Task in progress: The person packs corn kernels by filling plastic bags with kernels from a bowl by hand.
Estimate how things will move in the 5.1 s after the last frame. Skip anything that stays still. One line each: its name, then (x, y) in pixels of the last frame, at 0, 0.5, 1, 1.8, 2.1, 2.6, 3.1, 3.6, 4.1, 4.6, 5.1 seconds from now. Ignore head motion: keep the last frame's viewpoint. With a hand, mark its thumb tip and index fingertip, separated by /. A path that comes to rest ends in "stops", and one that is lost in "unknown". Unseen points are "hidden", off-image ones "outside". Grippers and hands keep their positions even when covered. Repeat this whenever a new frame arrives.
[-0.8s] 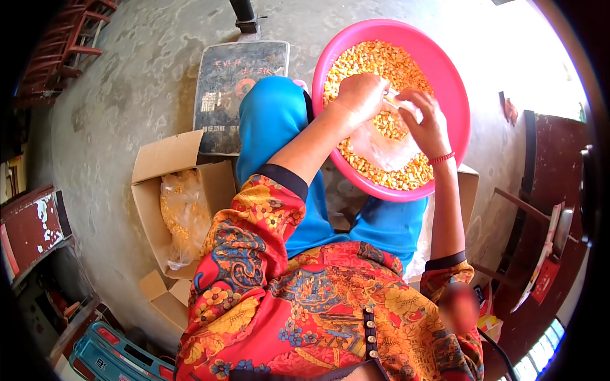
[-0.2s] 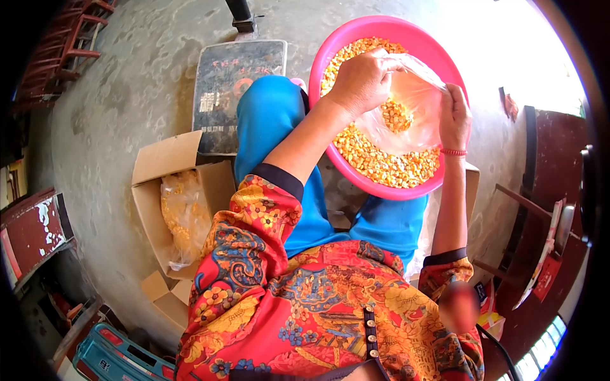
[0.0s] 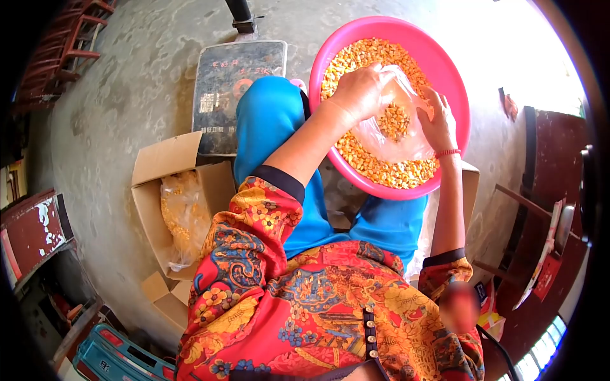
handful of corn kernels: hidden hidden hidden hidden hidden (424, 112) (457, 92) hidden hidden hidden hidden
handful of corn kernels: hidden hidden hidden hidden hidden hidden hidden hidden (420, 86) (437, 96) hidden
left hand: (386, 98)/(394, 75) (388, 107)/(404, 91) (384, 99)/(397, 89) (372, 93)/(389, 82) (370, 91)/(388, 80) (374, 97)/(393, 88) (389, 93)/(398, 76) (382, 94)/(402, 71) (378, 92)/(391, 74) (373, 102)/(391, 101) (369, 95)/(398, 81)
right hand: (424, 103)/(424, 92) (426, 105)/(423, 99) (435, 99)/(432, 93) (431, 115)/(433, 106) (419, 115)/(421, 104) (419, 113)/(417, 109) (460, 76)/(455, 79) (424, 92)/(417, 85) (416, 96)/(413, 85) (438, 82)/(432, 85) (411, 102)/(400, 102)

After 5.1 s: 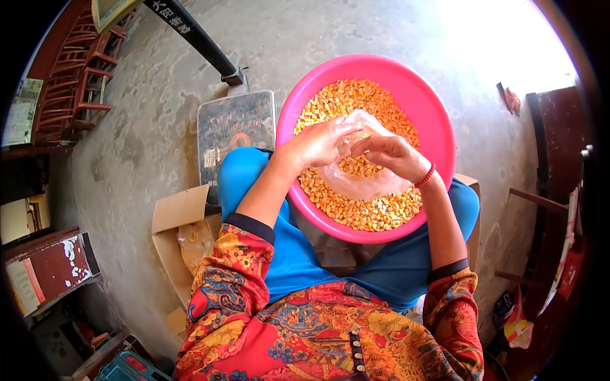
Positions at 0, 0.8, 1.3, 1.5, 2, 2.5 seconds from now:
handful of corn kernels: hidden (395, 126) (412, 126) (413, 124) hidden hidden
left hand: (335, 146)/(363, 125) (344, 155)/(354, 145) (342, 149)/(353, 133) (342, 142)/(353, 129) (342, 140)/(355, 129) (342, 143)/(353, 134)
right hand: (371, 149)/(362, 151) (387, 135)/(388, 127) (414, 109)/(404, 114) (415, 106)/(404, 110) (396, 115)/(389, 111) (383, 137)/(383, 125)

